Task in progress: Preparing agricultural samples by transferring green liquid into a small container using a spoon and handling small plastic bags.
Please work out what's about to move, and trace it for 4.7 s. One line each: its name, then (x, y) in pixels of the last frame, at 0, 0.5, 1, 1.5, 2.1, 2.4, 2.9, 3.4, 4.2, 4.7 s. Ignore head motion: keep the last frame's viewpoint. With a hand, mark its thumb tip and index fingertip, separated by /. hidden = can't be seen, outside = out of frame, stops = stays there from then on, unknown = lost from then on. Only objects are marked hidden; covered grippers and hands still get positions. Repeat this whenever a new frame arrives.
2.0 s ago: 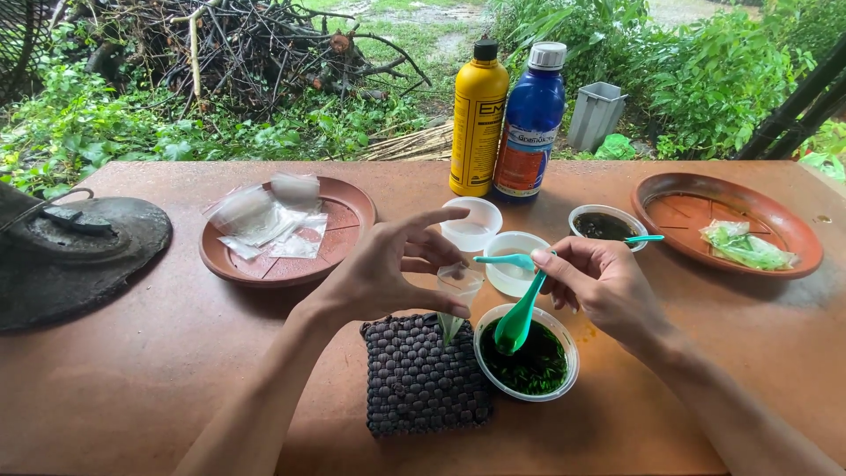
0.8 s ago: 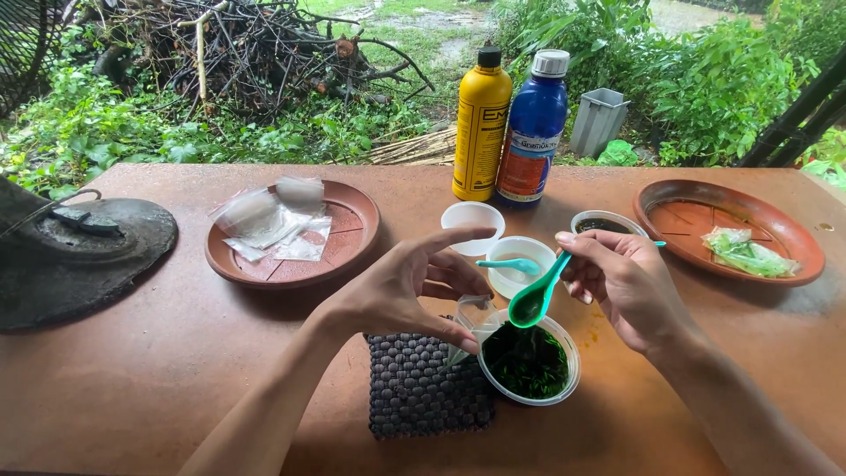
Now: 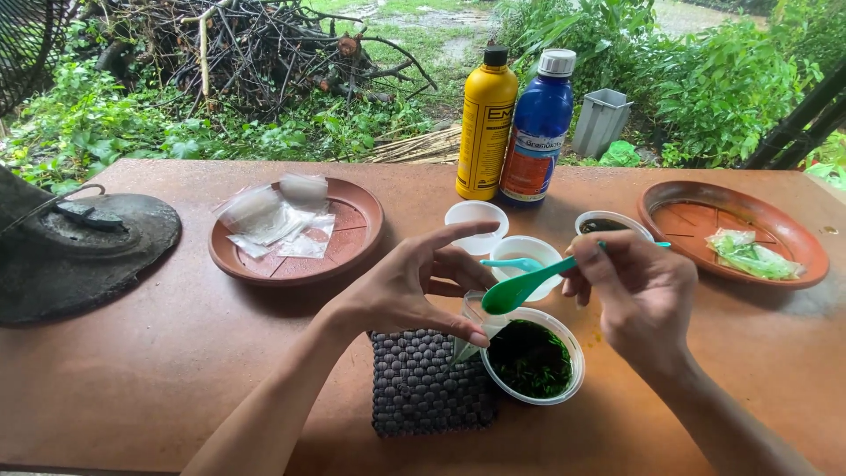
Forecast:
large green plastic soup spoon: (524, 286) (556, 264) (541, 291) (535, 297) (538, 296) (528, 309) (523, 315) (520, 319) (543, 295) (506, 294)
small clear plastic bag: (477, 319) (470, 307) (465, 272) (473, 319) (463, 327) (478, 329) (484, 328) (487, 327) (479, 329) (477, 335)
left hand: (475, 344)/(500, 226) (473, 326)/(493, 225) (474, 291)/(468, 196) (484, 343)/(482, 237) (471, 355)/(460, 266) (486, 358)/(482, 313) (500, 358)/(487, 304) (503, 352)/(491, 303) (497, 350)/(486, 303) (498, 347)/(492, 306)
right hand: (582, 247)/(570, 253) (614, 215)/(596, 230) (585, 234)/(579, 258) (569, 239)/(566, 268) (572, 238)/(570, 266) (559, 251)/(554, 274) (547, 258)/(546, 279) (540, 265)/(540, 284) (571, 240)/(571, 263) (549, 242)/(541, 264)

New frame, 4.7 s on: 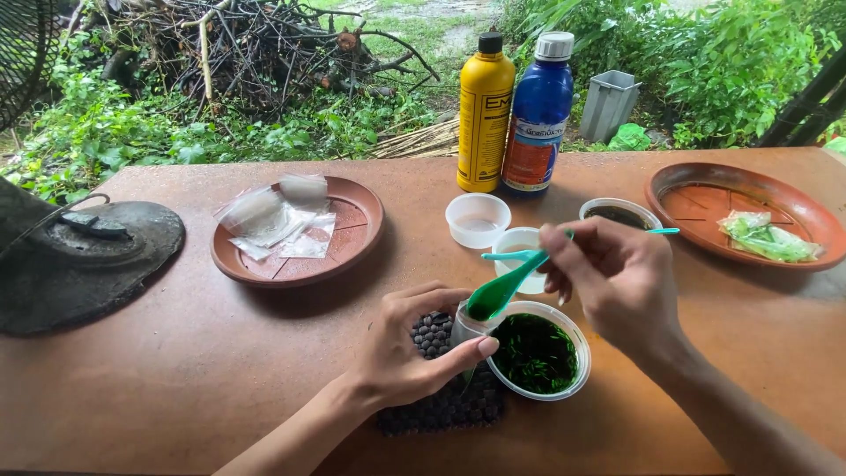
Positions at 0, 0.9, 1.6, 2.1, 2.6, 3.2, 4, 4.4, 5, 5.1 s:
large green plastic soup spoon: (504, 287) (529, 316) (521, 323) (522, 321) (534, 307) (529, 281) (548, 277) (542, 288) (529, 312) (527, 317)
left hand: (494, 343)/(489, 300) (483, 338)/(477, 301) (484, 349)/(478, 305) (486, 352)/(475, 302) (487, 355)/(474, 306) (492, 358)/(472, 277) (486, 356)/(465, 273) (485, 358)/(472, 283) (490, 353)/(477, 310) (489, 354)/(475, 308)
right hand: (546, 233)/(539, 255) (550, 249)/(548, 272) (538, 262)/(536, 282) (539, 259)/(537, 281) (553, 248)/(559, 271) (560, 222)/(565, 259) (592, 215)/(585, 246) (577, 225)/(574, 253) (554, 249)/(550, 270) (548, 254)/(545, 276)

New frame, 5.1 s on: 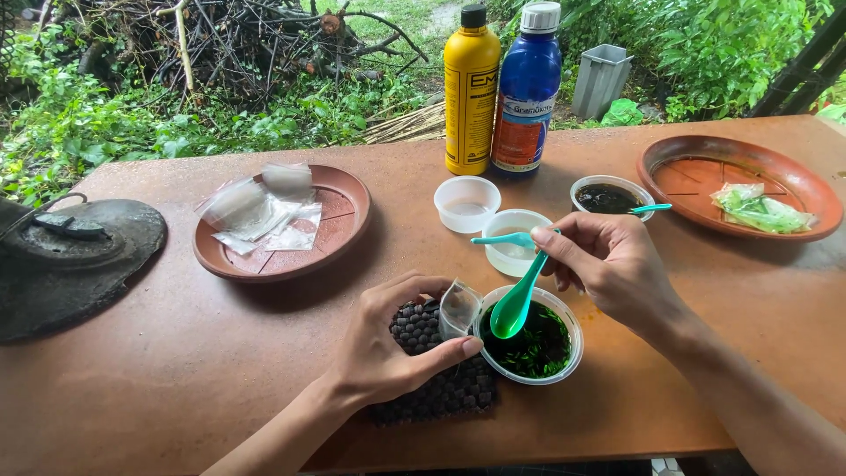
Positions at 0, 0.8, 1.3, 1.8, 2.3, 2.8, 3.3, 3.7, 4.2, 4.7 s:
large green plastic soup spoon: (517, 301) (513, 305) (523, 292) (538, 271) (490, 278) (521, 260) (523, 263) (523, 266) (518, 304) (514, 302)
small clear plastic bag: (459, 315) (456, 315) (456, 317) (464, 322) (459, 322) (457, 316) (440, 303) (435, 296) (448, 309) (453, 316)
left hand: (476, 342)/(462, 296) (474, 340)/(459, 291) (476, 341)/(463, 292) (483, 351)/(471, 290) (480, 345)/(468, 290) (476, 335)/(466, 291) (457, 312)/(447, 280) (452, 303)/(444, 271) (467, 322)/(457, 286) (471, 332)/(460, 277)
right hand: (536, 236)/(535, 259) (526, 243)/(529, 268) (539, 230)/(543, 254) (562, 206)/(567, 233) (532, 221)/(527, 243) (585, 209)/(572, 220) (566, 204)/(563, 238) (563, 205)/(554, 225) (533, 239)/(534, 263) (530, 241)/(531, 261)

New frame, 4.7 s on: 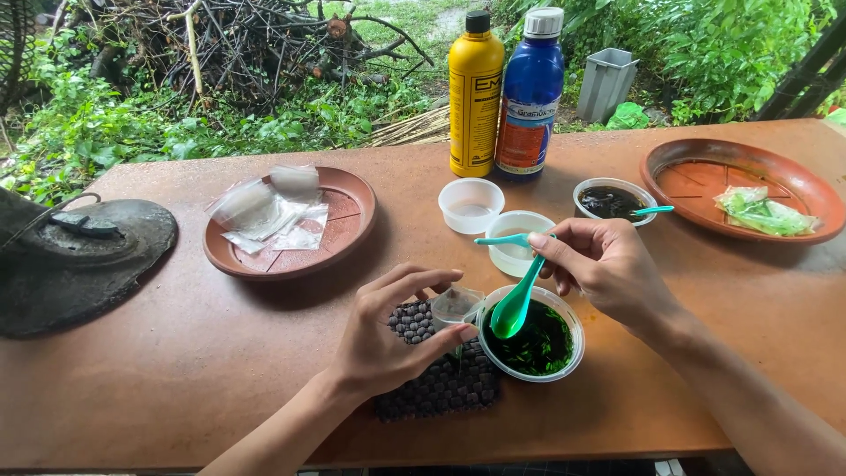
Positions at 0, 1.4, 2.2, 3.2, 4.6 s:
large green plastic soup spoon: (517, 301) (534, 288) (502, 261) (534, 258) (516, 304)
left hand: (473, 330)/(463, 275) (473, 345)/(459, 296) (481, 339)/(448, 254) (478, 346)/(462, 293) (471, 326)/(461, 287)
right hand: (533, 241)/(533, 261) (553, 226)/(550, 242) (542, 204)/(538, 232) (581, 200)/(573, 225) (532, 244)/(531, 265)

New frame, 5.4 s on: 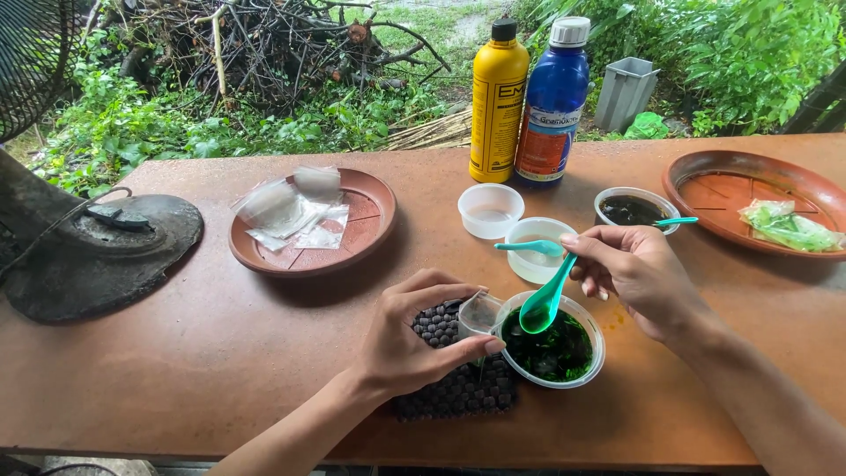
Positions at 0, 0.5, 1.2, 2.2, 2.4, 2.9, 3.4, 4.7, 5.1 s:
large green plastic soup spoon: (547, 299) (564, 278) (504, 295) (539, 303) (539, 304) (538, 304) (538, 303) (517, 277) (525, 272)
right hand: (564, 239)/(562, 259) (586, 220)/(587, 237) (543, 287)/(547, 283) (561, 237)/(559, 267) (559, 239)/(556, 267) (558, 242)/(556, 269) (556, 243)/(554, 267) (562, 219)/(553, 243) (584, 243)/(577, 243)

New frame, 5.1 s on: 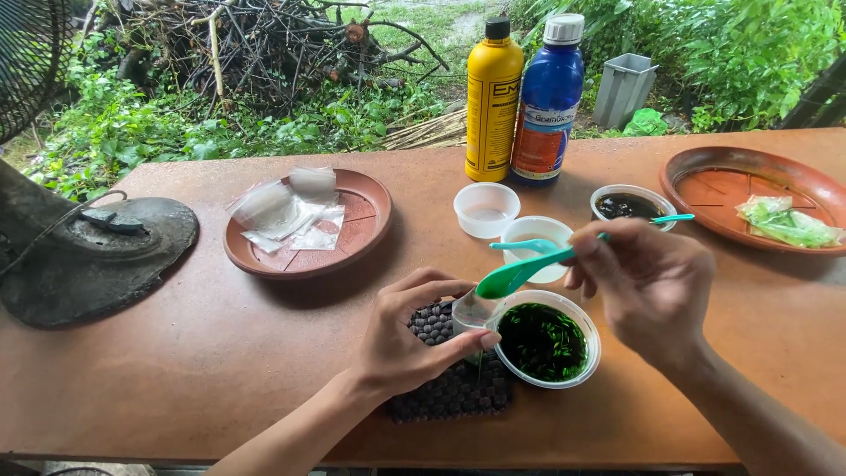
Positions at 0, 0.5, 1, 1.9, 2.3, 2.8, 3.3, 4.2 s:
large green plastic soup spoon: (520, 272) (544, 283) (537, 311) (535, 310) (535, 309) (537, 307) (541, 301) (548, 274)
left hand: (496, 335)/(482, 292) (489, 331)/(474, 275) (488, 334)/(472, 278) (490, 335)/(473, 280) (490, 333)/(473, 280) (491, 336)/(474, 280) (490, 337)/(474, 280) (502, 350)/(483, 291)
right hand: (578, 242)/(571, 243) (579, 219)/(580, 251) (552, 245)/(551, 271) (548, 248)/(548, 272) (550, 247)/(549, 272) (549, 246)/(550, 273) (559, 237)/(562, 266) (579, 211)/(585, 246)

